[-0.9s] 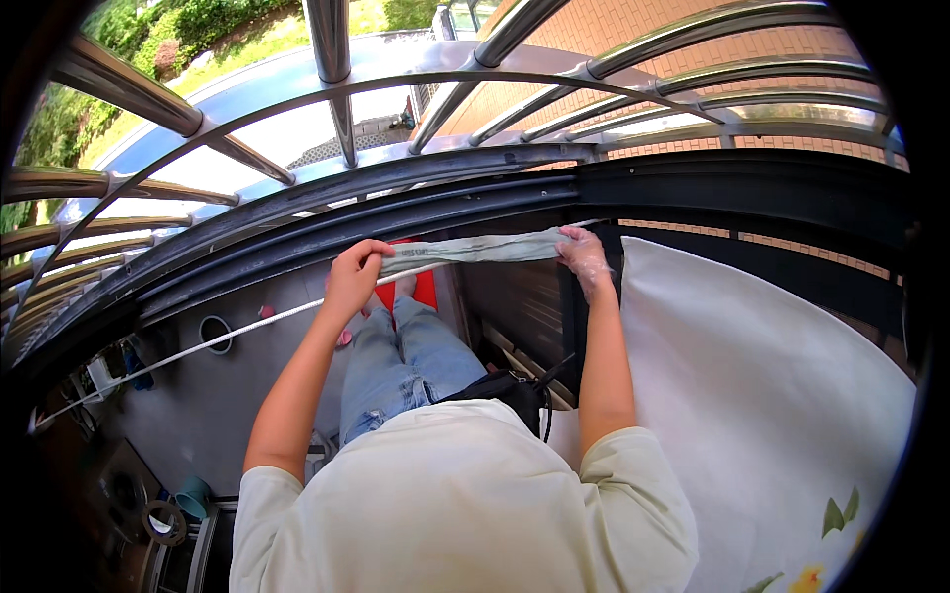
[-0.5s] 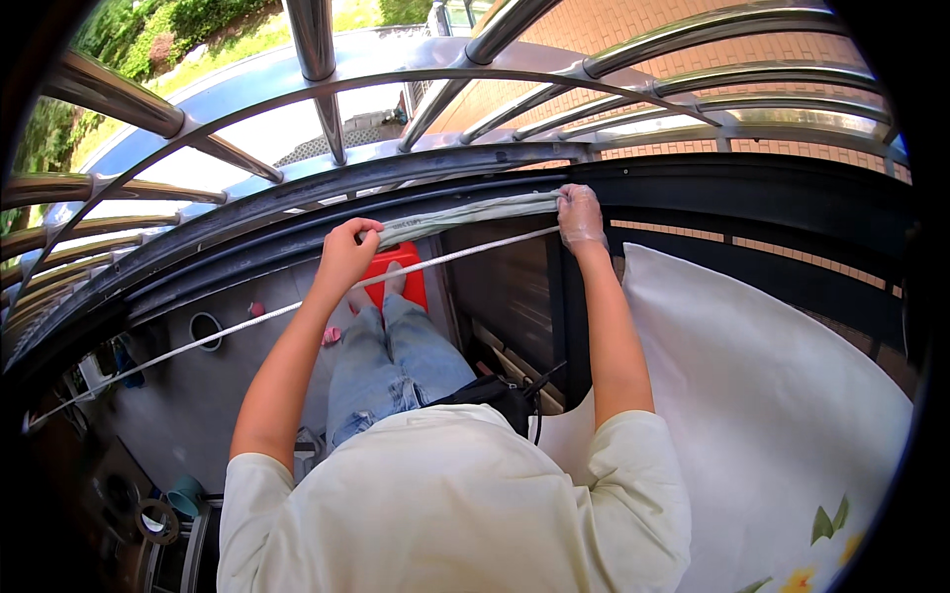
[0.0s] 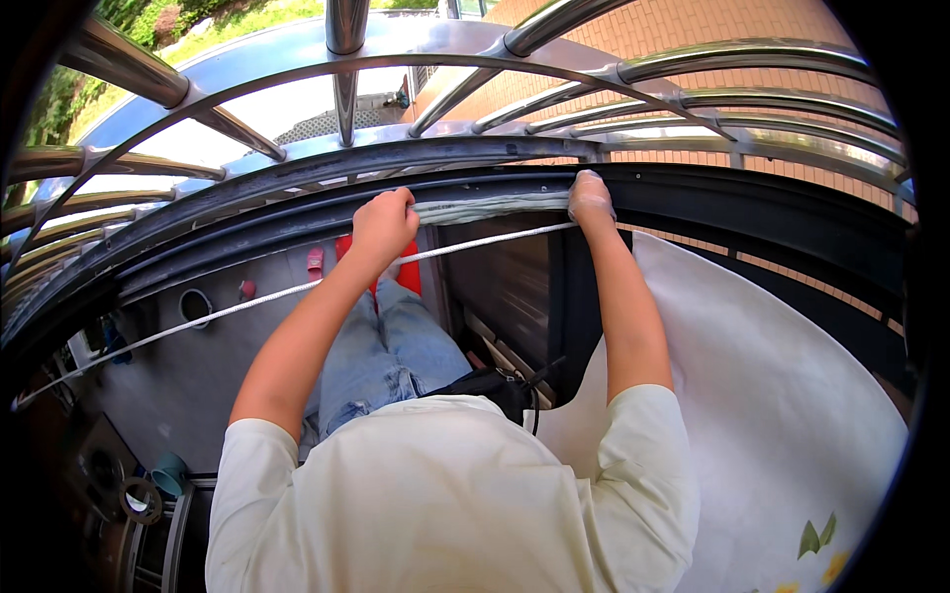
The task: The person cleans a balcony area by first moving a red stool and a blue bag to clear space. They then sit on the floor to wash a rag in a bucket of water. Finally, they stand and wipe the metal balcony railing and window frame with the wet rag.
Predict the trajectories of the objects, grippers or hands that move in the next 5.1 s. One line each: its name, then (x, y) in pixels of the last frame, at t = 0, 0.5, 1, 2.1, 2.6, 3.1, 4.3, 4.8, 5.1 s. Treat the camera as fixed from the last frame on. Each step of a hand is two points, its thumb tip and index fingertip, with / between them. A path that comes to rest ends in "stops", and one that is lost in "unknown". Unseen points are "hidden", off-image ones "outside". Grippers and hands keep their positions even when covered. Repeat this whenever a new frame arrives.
gray-green rag: (487, 206) (494, 204) (498, 206) (471, 202) (412, 203) hidden (402, 216) (377, 227) (340, 231)
left hand: (410, 210)/(407, 201) (476, 235)/(491, 210) (480, 238)/(492, 213) (544, 219)/(563, 198) (552, 204)/(566, 192) (539, 203)/(557, 194) (437, 225)/(462, 207) (372, 237)/(393, 219) (335, 249)/(354, 226)
right hand: (580, 186)/(579, 183) (568, 209)/(564, 206) (563, 219)/(563, 209) (592, 284)/(582, 275) (572, 341)/(562, 335) (559, 352)/(552, 345) (547, 347)/(536, 339) (539, 340)/(527, 333) (530, 338)/(518, 331)

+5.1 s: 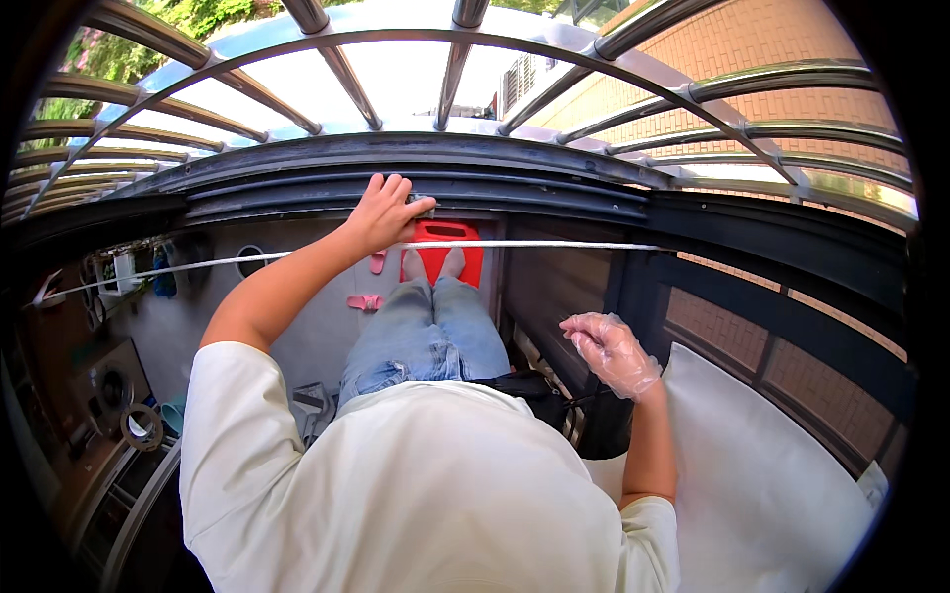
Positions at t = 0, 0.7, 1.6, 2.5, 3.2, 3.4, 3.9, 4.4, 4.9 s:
gray-green rag: (417, 203) (339, 203) (282, 206) (243, 214) (242, 210) (244, 208) (228, 211) (233, 209) (219, 210)
left hand: (409, 220)/(432, 201) (333, 222)/(353, 203) (289, 230)/(296, 205) (231, 215)/(216, 218) (258, 210)/(231, 206) (259, 210)/(236, 206) (239, 212)/(224, 209) (244, 214)/(228, 210) (226, 216)/(219, 214)
right hand: (578, 337)/(568, 328) (560, 332)/(549, 325) (500, 306)/(487, 301) (487, 300)/(474, 298) (415, 279)/(403, 280) (413, 291)/(403, 290) (456, 307)/(443, 303) (454, 311)/(442, 309) (446, 310)/(437, 307)

